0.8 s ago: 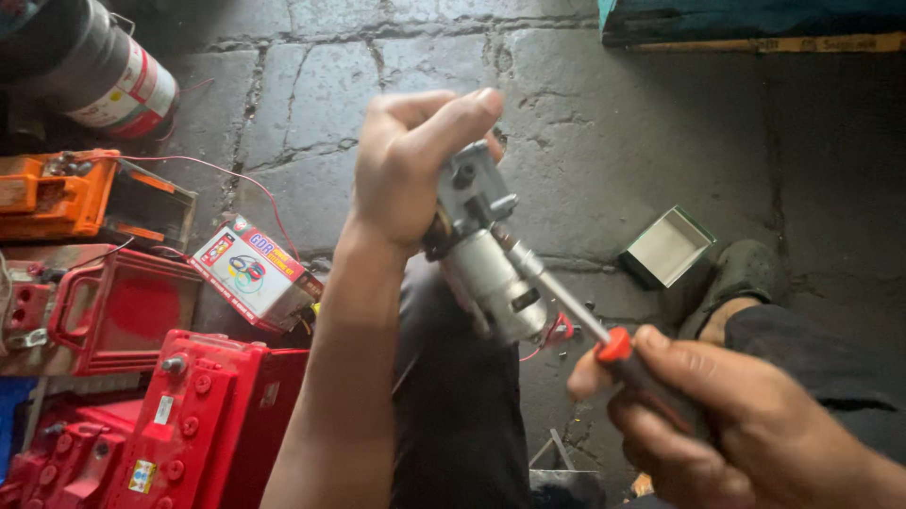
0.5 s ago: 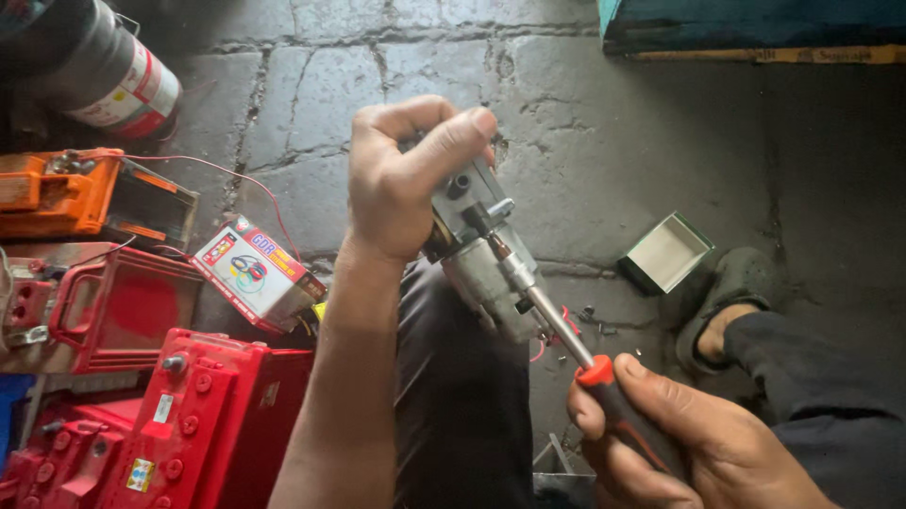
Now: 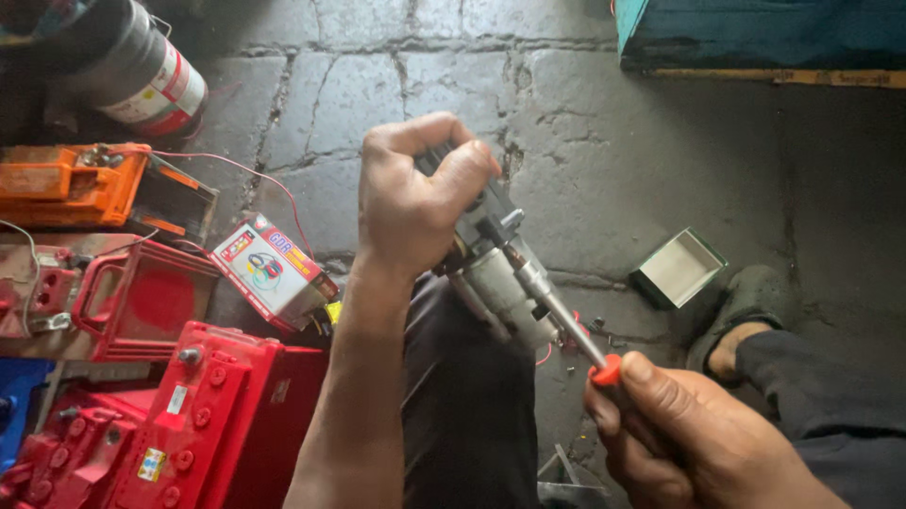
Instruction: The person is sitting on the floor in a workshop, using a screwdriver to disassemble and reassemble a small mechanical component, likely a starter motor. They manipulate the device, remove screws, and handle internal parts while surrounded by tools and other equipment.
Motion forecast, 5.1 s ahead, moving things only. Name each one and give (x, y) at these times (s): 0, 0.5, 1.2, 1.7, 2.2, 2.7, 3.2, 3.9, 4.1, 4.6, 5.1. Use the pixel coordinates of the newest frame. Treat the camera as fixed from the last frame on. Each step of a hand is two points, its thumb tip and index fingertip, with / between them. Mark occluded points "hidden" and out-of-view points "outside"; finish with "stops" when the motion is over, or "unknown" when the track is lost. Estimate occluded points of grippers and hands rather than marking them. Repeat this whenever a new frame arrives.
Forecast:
twin-motor pump assembly: (488, 257) (473, 261) (482, 258) (482, 247) (479, 255) (482, 248) (480, 253) (528, 225) (547, 223) (526, 242) (540, 244)
red and black screwdriver: (604, 368) (607, 370) (628, 348) (689, 396) (641, 448) (623, 439) (625, 434) (737, 277) (686, 262) (667, 263) (664, 264)
left hand: (481, 152)/(488, 172) (461, 149)/(471, 168) (437, 140)/(456, 167) (420, 130)/(444, 160) (428, 133)/(450, 163) (421, 131)/(444, 165) (414, 141)/(438, 169) (470, 93)/(476, 127) (514, 87)/(512, 121) (495, 122)/(505, 164) (534, 144)/(526, 184)
right hand: (639, 353)/(609, 429) (630, 376)/(619, 419) (637, 373)/(629, 358) (694, 419)/(680, 398) (638, 472)/(650, 434) (641, 434)/(635, 451) (616, 457)/(644, 427) (726, 299)/(749, 278) (685, 284)/(699, 259) (656, 283)/(684, 252) (652, 273)/(682, 240)

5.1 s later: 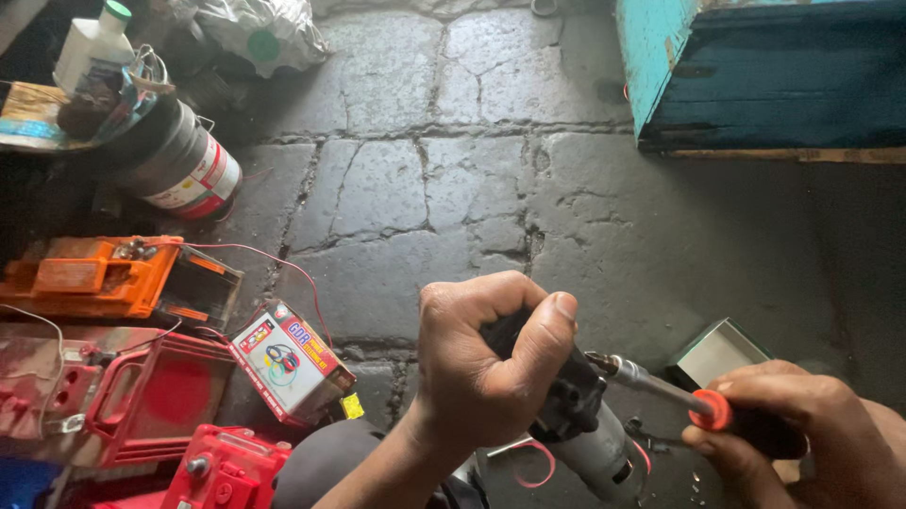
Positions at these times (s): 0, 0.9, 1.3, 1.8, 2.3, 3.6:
twin-motor pump assembly: (573, 413) (564, 395) (559, 386) (571, 376) (627, 313) (527, 247)
red and black screwdriver: (709, 410) (739, 396) (648, 388) (647, 371) (723, 322) (682, 357)
left hand: (564, 301)/(555, 335) (509, 247)/(536, 300) (502, 232)/(538, 292) (508, 213)/(551, 258) (597, 291)/(660, 317) (557, 285)/(545, 241)
right hand: (697, 420)/(728, 384) (738, 418)/(767, 377) (643, 466)/(645, 382) (657, 400)/(614, 383) (708, 368)/(672, 329) (683, 393)/(704, 349)

